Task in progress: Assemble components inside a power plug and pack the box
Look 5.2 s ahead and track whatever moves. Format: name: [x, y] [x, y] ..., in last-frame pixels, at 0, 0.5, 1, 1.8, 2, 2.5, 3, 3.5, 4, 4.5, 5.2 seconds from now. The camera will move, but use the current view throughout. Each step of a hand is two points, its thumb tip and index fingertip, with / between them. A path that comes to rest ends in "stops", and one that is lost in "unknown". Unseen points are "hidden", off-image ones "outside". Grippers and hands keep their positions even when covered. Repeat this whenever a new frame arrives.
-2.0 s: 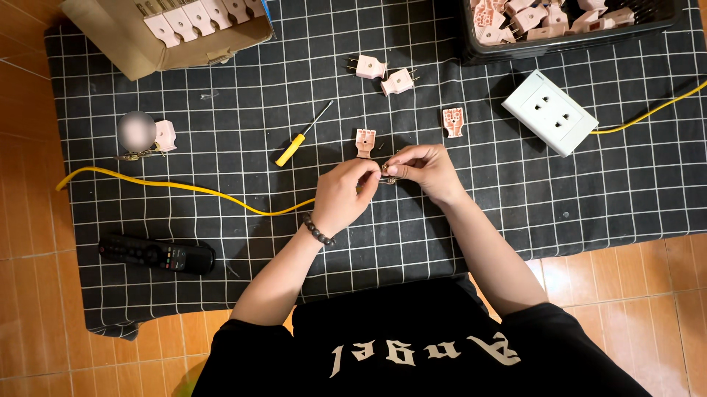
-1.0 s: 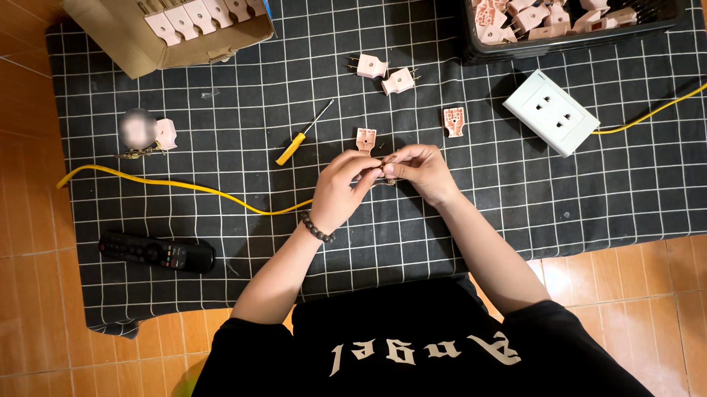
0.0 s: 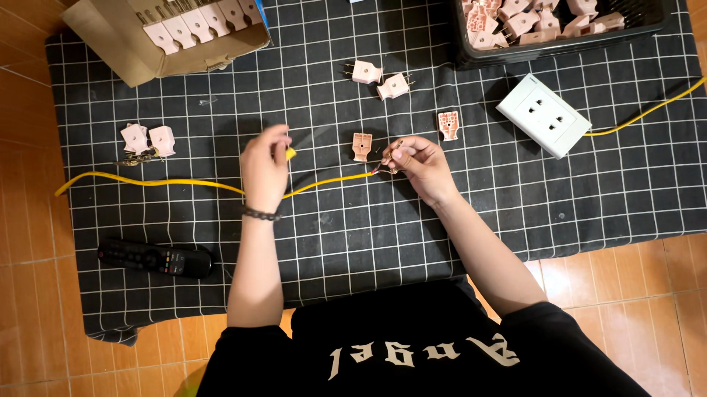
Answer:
yellow-handled screwdriver: [292, 152] [295, 155] [312, 139] [324, 161] [323, 161] [325, 160] [327, 163] [333, 163] [335, 165] [284, 139] [283, 144]
left hand: [281, 143]/[286, 128] [294, 159]/[293, 143] [310, 147]/[307, 133] [318, 155]/[318, 165] [317, 153]/[317, 165] [320, 158]/[323, 155] [325, 161]/[328, 158] [325, 165]/[335, 161] [327, 164]/[342, 156] [284, 142]/[278, 131] [347, 163]/[349, 145]
right hand: [393, 151]/[391, 145] [392, 150]/[391, 144] [393, 151]/[392, 144] [389, 152]/[389, 145] [388, 153]/[388, 146] [388, 157]/[389, 151] [385, 160]/[386, 155] [386, 159]/[388, 156] [388, 159]/[391, 156] [398, 141]/[400, 136] [445, 130]/[458, 121]

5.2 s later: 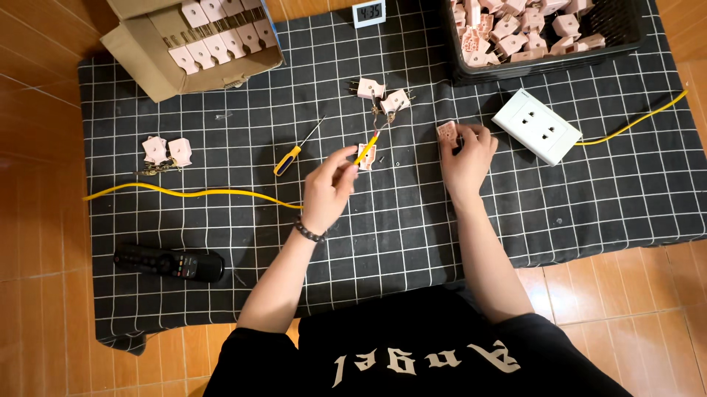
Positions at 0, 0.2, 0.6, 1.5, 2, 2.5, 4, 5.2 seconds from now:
yellow cable with metal prongs: [249, 193] [251, 198] [251, 200] [247, 231] [247, 235] [247, 237] [249, 217] [252, 230]
pink plug shell half: [446, 133] [436, 134] [404, 144] [373, 185] [375, 191] [374, 196] [388, 168] [378, 185]
left hand: [353, 168]/[356, 151] [365, 177]/[372, 161] [378, 183]/[390, 170] [352, 174]/[360, 171] [360, 182]/[366, 181] [362, 187]/[368, 185] [366, 167]/[364, 166] [371, 172]/[369, 169]
right hand: [444, 139]/[456, 130] [432, 137]/[438, 129] [402, 151]/[396, 129] [371, 188]/[355, 179] [381, 193]/[358, 178] [378, 196]/[355, 184] [391, 158]/[373, 158] [377, 173]/[361, 176]

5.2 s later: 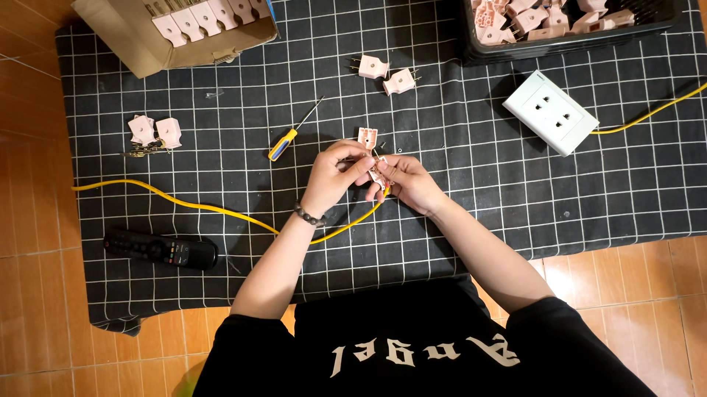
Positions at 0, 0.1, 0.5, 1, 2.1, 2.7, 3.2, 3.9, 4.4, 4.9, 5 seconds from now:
pink plug shell half: [379, 173] [377, 174] [377, 185] [376, 187] [383, 162] [386, 159] [386, 159] [398, 149] [393, 152] stops
pink plug shell half: [367, 137] [367, 137] [367, 137] [367, 137] [367, 137] [367, 137] [367, 137] [362, 144] [361, 153] [367, 159] [366, 161]
left hand: [372, 160]/[370, 156] [370, 159]/[371, 153] [368, 171]/[370, 168] [369, 175]/[370, 175] [387, 176]/[384, 146] [381, 171]/[384, 149] [386, 177]/[385, 142] [359, 160]/[367, 146] [366, 170]/[366, 136] [372, 175]/[376, 154] [375, 176]/[379, 157]
right hand: [378, 161]/[361, 164] [377, 163]/[360, 167] [376, 172]/[360, 179] [374, 178]/[362, 188] [381, 159]/[373, 159] [380, 153]/[371, 148] [376, 151]/[366, 143] [396, 141]/[386, 136] [390, 145]/[378, 141] stops

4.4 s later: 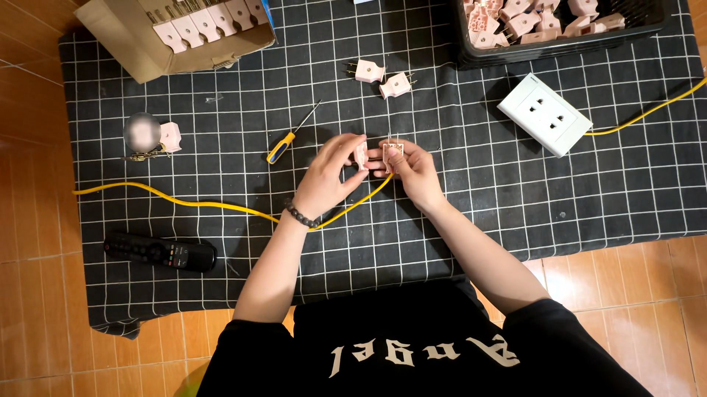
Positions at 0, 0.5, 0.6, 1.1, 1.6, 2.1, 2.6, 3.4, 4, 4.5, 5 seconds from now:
pink plug shell half: [392, 153] [391, 157] [390, 156] [391, 156] [392, 159] [392, 159] [390, 162] [390, 161] [383, 159] [379, 174] [369, 184]
pink plug shell half: [360, 154] [366, 160] [365, 162] [380, 157] [389, 156] [388, 156] [387, 161] [386, 161] [383, 158] [379, 173] [369, 183]
left hand: [365, 171]/[365, 138] [371, 176]/[375, 155] [375, 177]/[378, 159] [385, 171]/[391, 157] [388, 173]/[396, 163] [386, 174]/[391, 150] [387, 175]/[389, 150] [384, 175]/[385, 154] [383, 174]/[375, 139] [379, 165]/[386, 159] [385, 185]/[396, 151]
right hand: [388, 147]/[377, 143] [390, 149]/[378, 145] [388, 150]/[376, 146] [385, 155]/[374, 150] [384, 162]/[374, 143] [386, 168]/[375, 141] [387, 157]/[371, 145] [390, 157]/[372, 147] [372, 158]/[361, 153] [364, 183]/[359, 179] [363, 194]/[363, 199]

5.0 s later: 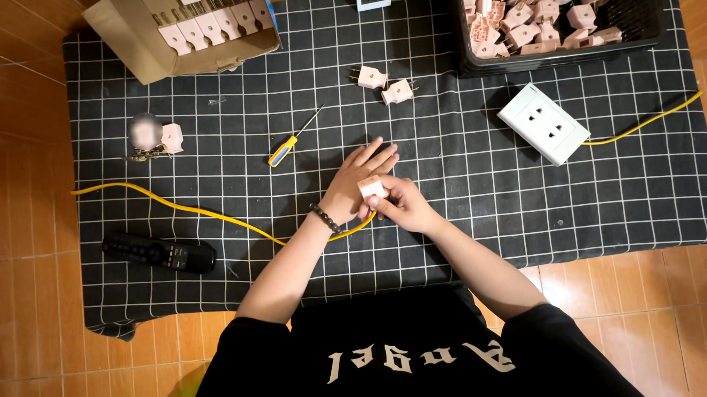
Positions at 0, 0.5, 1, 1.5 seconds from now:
pink plug shell half: [371, 189] [372, 181] [375, 172] [373, 179]
pink plug shell half: [371, 187] [372, 180] [375, 172] [373, 179]
left hand: [386, 190]/[397, 156] [371, 176]/[382, 154] [359, 154]/[355, 157] [366, 171]/[370, 155]
right hand: [365, 198]/[364, 203] [363, 191]/[360, 190] [364, 186]/[360, 172] [363, 194]/[361, 180]

